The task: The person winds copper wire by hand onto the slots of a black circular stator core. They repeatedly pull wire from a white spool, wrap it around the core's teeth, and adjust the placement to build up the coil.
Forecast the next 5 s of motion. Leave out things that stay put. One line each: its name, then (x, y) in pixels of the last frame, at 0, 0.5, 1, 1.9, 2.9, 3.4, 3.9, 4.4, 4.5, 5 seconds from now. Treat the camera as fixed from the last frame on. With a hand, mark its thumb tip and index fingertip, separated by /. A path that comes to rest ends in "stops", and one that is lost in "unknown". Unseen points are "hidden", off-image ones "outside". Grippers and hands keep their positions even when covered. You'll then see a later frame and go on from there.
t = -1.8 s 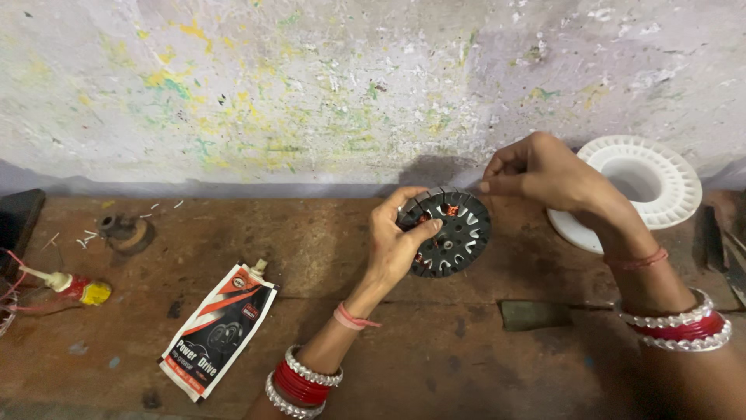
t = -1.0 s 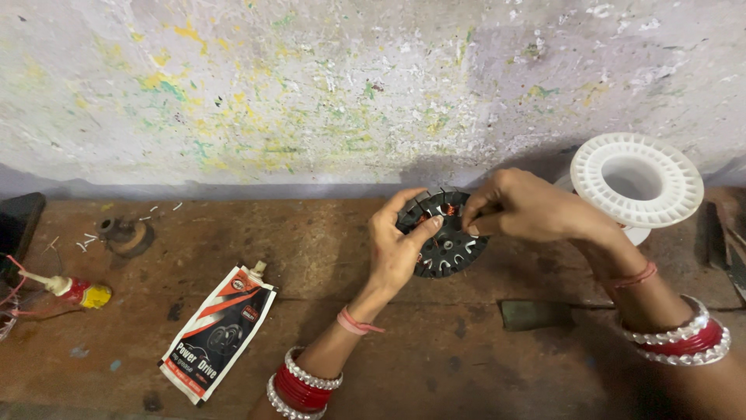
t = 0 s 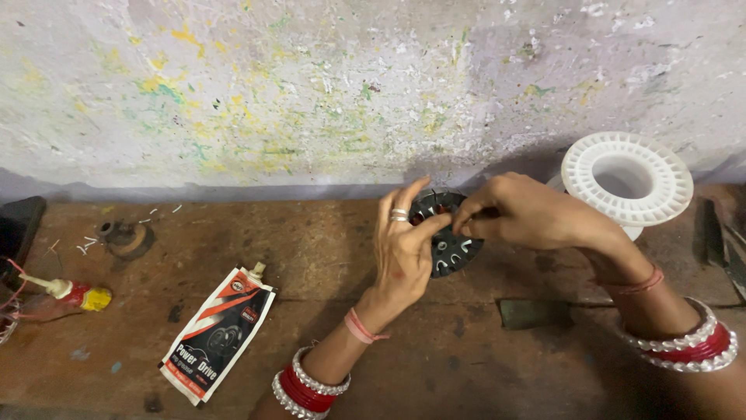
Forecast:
thin copper wire strand: (453, 228) (485, 206) (445, 186) (432, 188) (446, 188) (445, 187) (458, 179) (468, 188) (471, 188) (466, 224)
left hand: (419, 229)/(448, 216) (460, 233)/(448, 222) (441, 222)/(433, 221) (442, 223)/(429, 226) (436, 222)/(428, 190) (434, 223)/(427, 192) (439, 222)/(434, 195) stops
right hand: (465, 234)/(452, 225) (500, 217)/(489, 199) (454, 180)/(455, 178) (434, 180)/(438, 180) (448, 198)/(444, 201) (445, 199)/(442, 202) (463, 175)/(468, 179) (484, 192)/(481, 184) (484, 192)/(482, 181) (475, 233)/(470, 227)

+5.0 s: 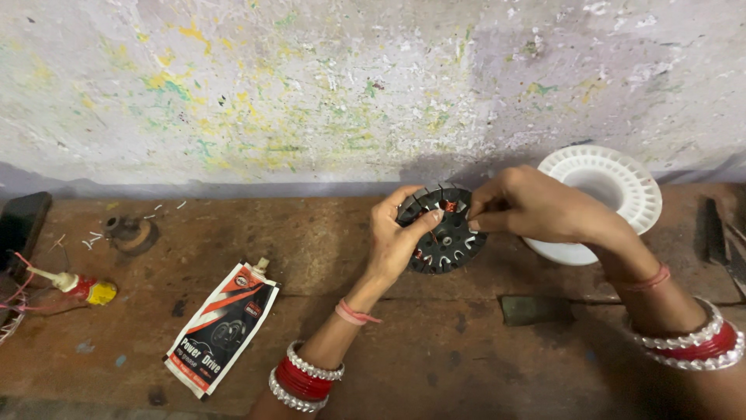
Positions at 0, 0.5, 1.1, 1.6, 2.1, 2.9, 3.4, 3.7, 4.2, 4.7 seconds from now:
white spool of copper wire: (591, 202) (591, 202) (591, 202) (565, 211) (598, 193) (614, 193) (642, 186) (671, 189) stops
thin copper wire strand: (467, 219) (460, 233) (453, 236) hidden hidden hidden hidden (453, 219) (454, 203) (440, 182)
left hand: (439, 214)/(433, 192) (436, 209)/(428, 196) (428, 211)/(415, 182) (462, 241)/(456, 231) (464, 246)/(454, 235) (455, 253)/(458, 236) (475, 290)/(472, 283) (479, 263)/(471, 269) (460, 236)/(437, 200) (457, 243)/(429, 201)
right hand: (476, 229)/(471, 223) (478, 234)/(473, 242) (461, 244)/(459, 242) (525, 167)/(525, 164) (578, 216)/(553, 139) (579, 154)/(632, 93) (640, 205)/(624, 115) (538, 185)/(523, 143) (463, 199)/(461, 194) (442, 172)/(450, 164)

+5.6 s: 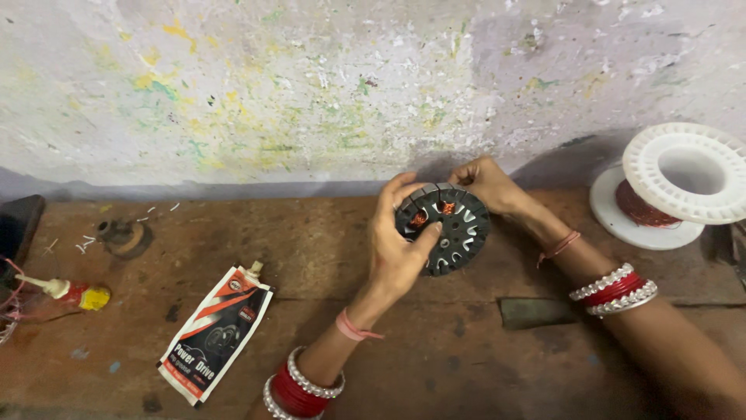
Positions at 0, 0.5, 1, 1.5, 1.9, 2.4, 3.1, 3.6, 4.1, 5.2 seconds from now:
thin copper wire strand: (449, 182) (453, 179) (453, 179) (474, 171) (477, 191) (467, 233) (466, 241) (465, 243) (465, 244) (484, 238)
left hand: (437, 225)/(412, 174) (434, 220)/(426, 185) (434, 224)/(425, 186) (433, 224)/(432, 189) (434, 224)/(432, 194) (439, 221)/(434, 198) (438, 216)/(434, 201) (442, 219)/(436, 199) (443, 224)/(441, 204) (466, 246)/(457, 233)
right hand: (447, 195)/(448, 196) (444, 194)/(448, 195) (447, 191)/(453, 192) (477, 167)/(479, 178) (487, 186)/(483, 191) (474, 236)/(480, 231) (489, 248)/(474, 241) (491, 247)/(471, 243) (476, 250)/(471, 239) (497, 233)/(509, 237)

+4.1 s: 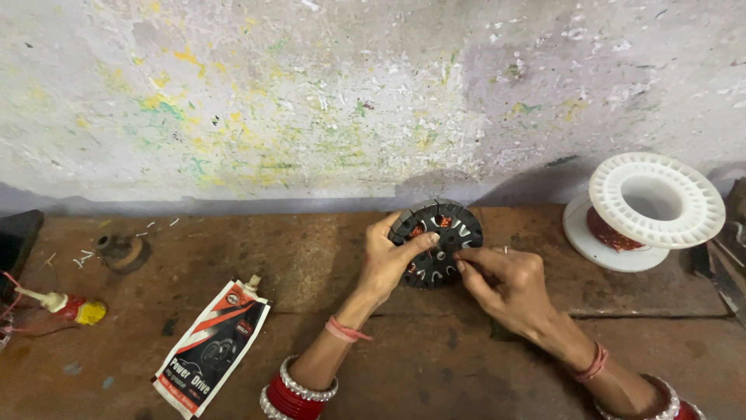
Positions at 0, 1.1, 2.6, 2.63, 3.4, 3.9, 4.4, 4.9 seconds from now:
thin copper wire strand: (455, 257) (473, 251) (431, 201) (431, 202) (448, 205) (451, 204) (451, 203) (462, 204)
left hand: (434, 238)/(432, 218) (456, 258)/(447, 246) (431, 243)/(422, 244) (431, 244)/(422, 243) (432, 239)/(420, 219) (425, 233)/(417, 210) (425, 233)/(418, 208) (423, 241)/(419, 212)
right hand: (465, 262)/(461, 252) (485, 246)/(496, 250) (437, 190)/(441, 190) (437, 189)/(441, 189) (443, 213)/(444, 215) (442, 216)/(452, 222) (443, 214)/(455, 219) (473, 208)/(475, 207)

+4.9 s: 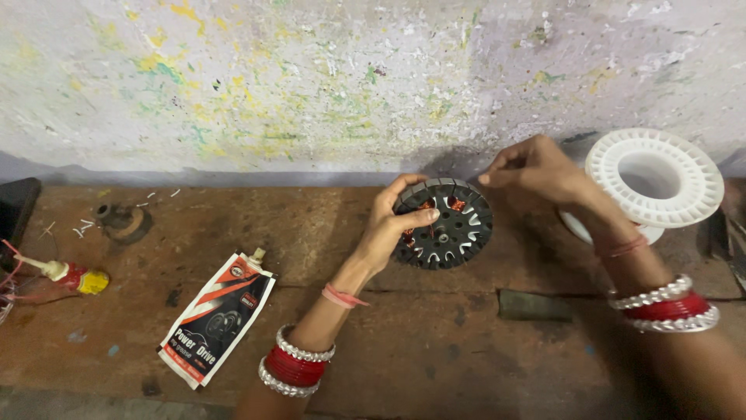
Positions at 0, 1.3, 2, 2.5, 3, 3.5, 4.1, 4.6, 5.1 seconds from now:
thin copper wire strand: (476, 180) (472, 230) (467, 235) (477, 209) (446, 182) (442, 180) (458, 178) (463, 177) (471, 178)
left hand: (435, 216)/(432, 187) (438, 211)/(436, 195) (435, 207)/(431, 182) (460, 225)/(451, 214) (451, 217)/(442, 212) (448, 216)/(439, 212) (443, 210)/(423, 177) (444, 216)/(436, 180) (440, 224)/(441, 190)
right hand: (488, 184)/(489, 184) (486, 237)/(472, 231) (472, 243)/(461, 233) (487, 210)/(477, 205) (456, 178)/(459, 175) (448, 173)/(448, 171) (453, 197)/(451, 197) (455, 196)/(454, 196) (469, 198)/(469, 191)

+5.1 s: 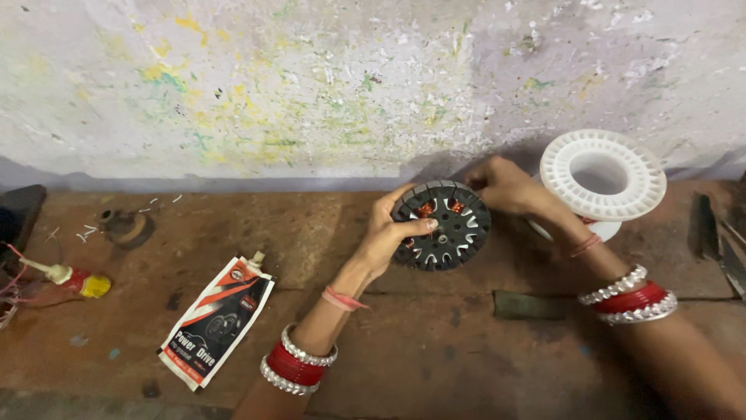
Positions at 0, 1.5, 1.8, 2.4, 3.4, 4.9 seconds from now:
white spool of copper wire: (596, 186) (596, 186) (596, 186) (596, 186) (601, 200) (633, 174)
thin copper wire strand: (465, 183) (474, 214) (467, 231) (464, 238) hidden hidden
left hand: (434, 227)/(435, 194) (435, 227)/(434, 201) (435, 224)/(435, 202) (439, 223)/(438, 193) (465, 253)/(457, 243) (463, 248)/(457, 240)
right hand: (464, 203)/(464, 196) (482, 220)/(473, 212) (474, 240)/(460, 231) (471, 243)/(454, 237) (566, 206)/(569, 128) (613, 177)/(617, 126)

